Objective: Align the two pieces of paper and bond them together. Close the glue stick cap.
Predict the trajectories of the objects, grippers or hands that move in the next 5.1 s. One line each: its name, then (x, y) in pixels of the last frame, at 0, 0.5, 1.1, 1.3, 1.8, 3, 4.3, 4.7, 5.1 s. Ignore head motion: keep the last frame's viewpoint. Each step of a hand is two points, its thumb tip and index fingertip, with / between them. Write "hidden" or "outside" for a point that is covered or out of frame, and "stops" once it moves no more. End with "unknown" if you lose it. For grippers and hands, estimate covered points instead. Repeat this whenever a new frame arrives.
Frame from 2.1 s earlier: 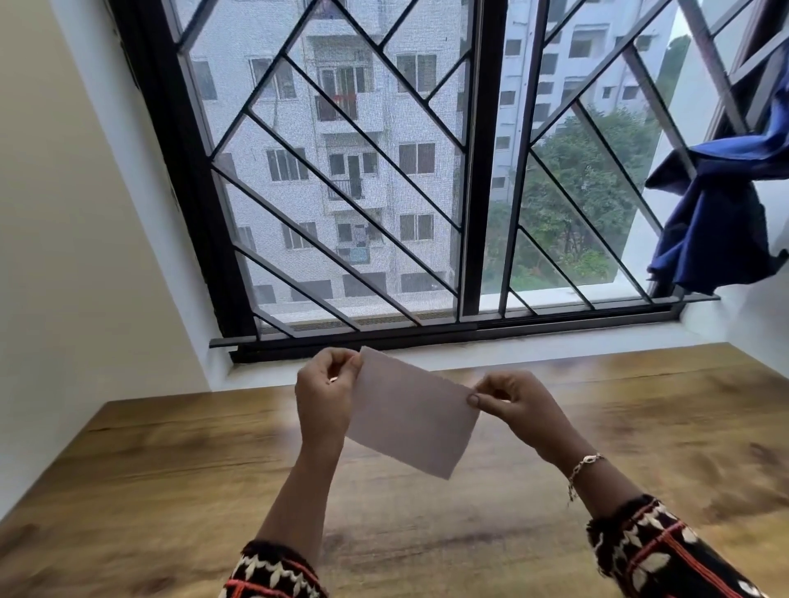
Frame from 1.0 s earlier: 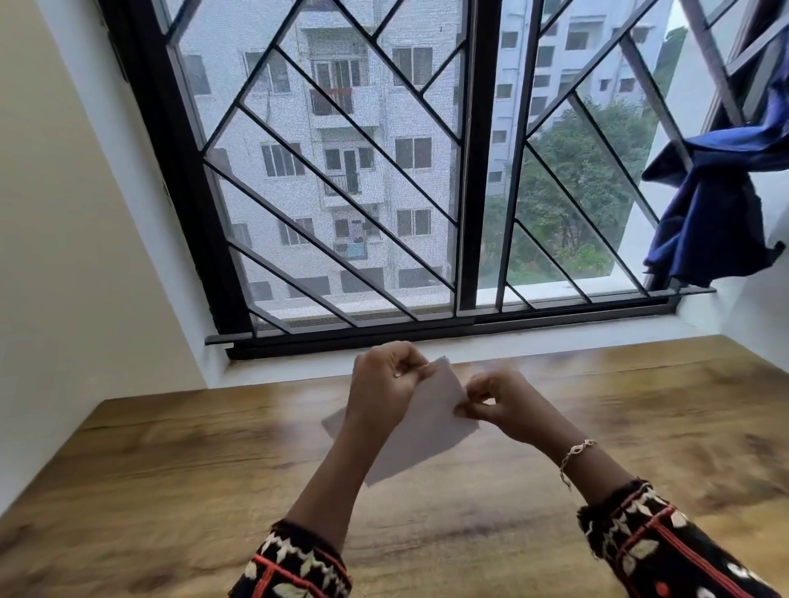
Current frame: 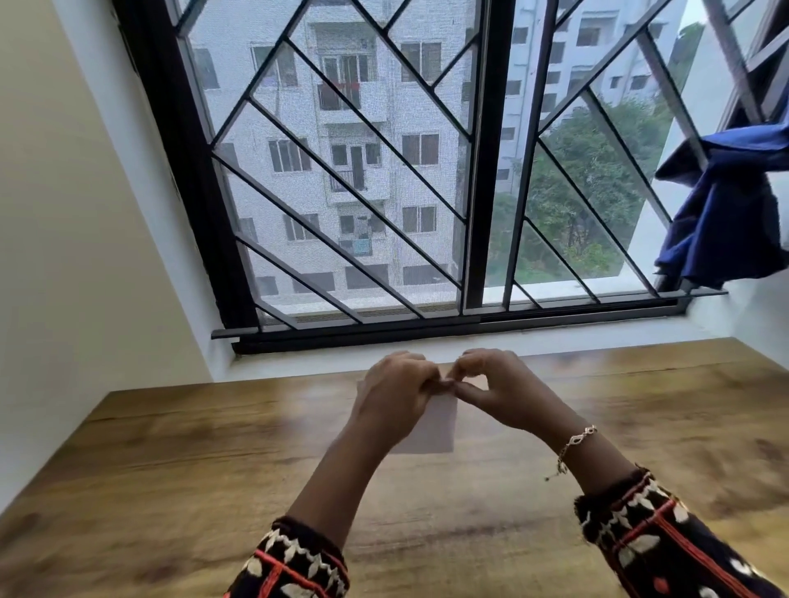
white glued paper sheets: (422, 423) (429, 444) (429, 420) (422, 426) (427, 430) (435, 534) stops
blue glue stick: hidden hidden hidden hidden hidden (633, 550) (633, 550) (616, 526) (551, 498)
left hand: (443, 377)/(432, 386) (433, 381)/(424, 396) (402, 369)/(406, 382) (395, 370)/(401, 385) (388, 418)/(389, 417) (429, 541)/(416, 490) (654, 562)/(629, 512) (619, 531)/(623, 520) (564, 506)/(560, 496)
right hand: (448, 382)/(448, 385) (433, 396)/(451, 398) (471, 430)/(479, 430) (473, 432)/(480, 430) (491, 428)/(490, 430) (454, 537)/(452, 491) (684, 513)/(656, 482) (632, 569)/(609, 504) (537, 528)/(532, 512)

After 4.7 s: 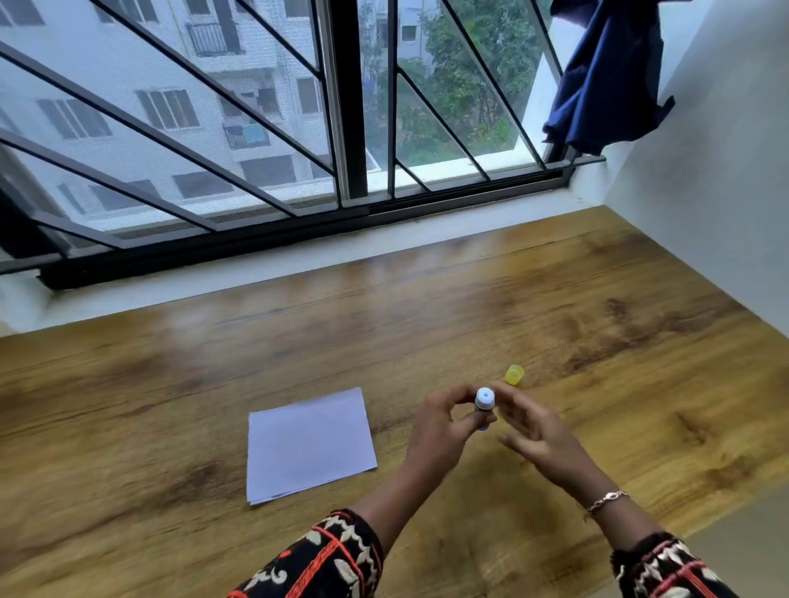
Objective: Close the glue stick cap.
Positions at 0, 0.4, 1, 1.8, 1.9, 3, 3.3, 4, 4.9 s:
blue glue stick: (485, 407) (422, 399) (344, 406) (306, 424) (297, 430) (289, 444) (292, 446) (317, 419) (337, 420)
left hand: (485, 413)/(489, 403) (429, 410)/(426, 400) (350, 423)/(349, 414) (308, 447)/(296, 442) (299, 448)/(289, 442) (300, 470)/(276, 473) (308, 464)/(280, 478) (328, 429)/(305, 440) (348, 424)/(334, 425)
right hand: (497, 439)/(480, 389) (410, 428)/(403, 418) (342, 436)/(325, 425) (288, 469)/(290, 439) (284, 471)/(269, 437) (281, 488)/(292, 471) (274, 490)/(262, 479) (312, 441)/(301, 440) (509, 400)/(530, 370)

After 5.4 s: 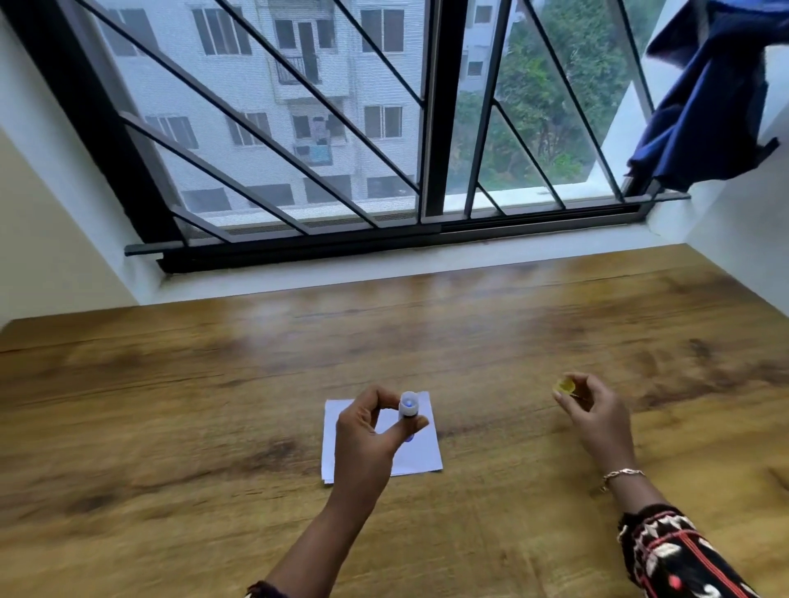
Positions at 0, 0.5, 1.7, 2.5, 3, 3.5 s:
blue glue stick: (408, 413) (396, 412) (383, 432) (400, 422) (479, 399) (474, 414)
yellow glue stick cap: (565, 386) (429, 389) (394, 418) (415, 405) (485, 382) (481, 394)
left hand: (421, 417)/(409, 414) (416, 413)/(408, 405) (417, 425)/(399, 423) (431, 436)/(402, 382) (396, 444)/(335, 368) (389, 442)/(329, 367)
right hand: (548, 394)/(553, 378) (432, 400)/(420, 383) (410, 421)/(426, 408) (401, 418)/(413, 407) (470, 393)/(485, 384) (466, 409)/(480, 395)

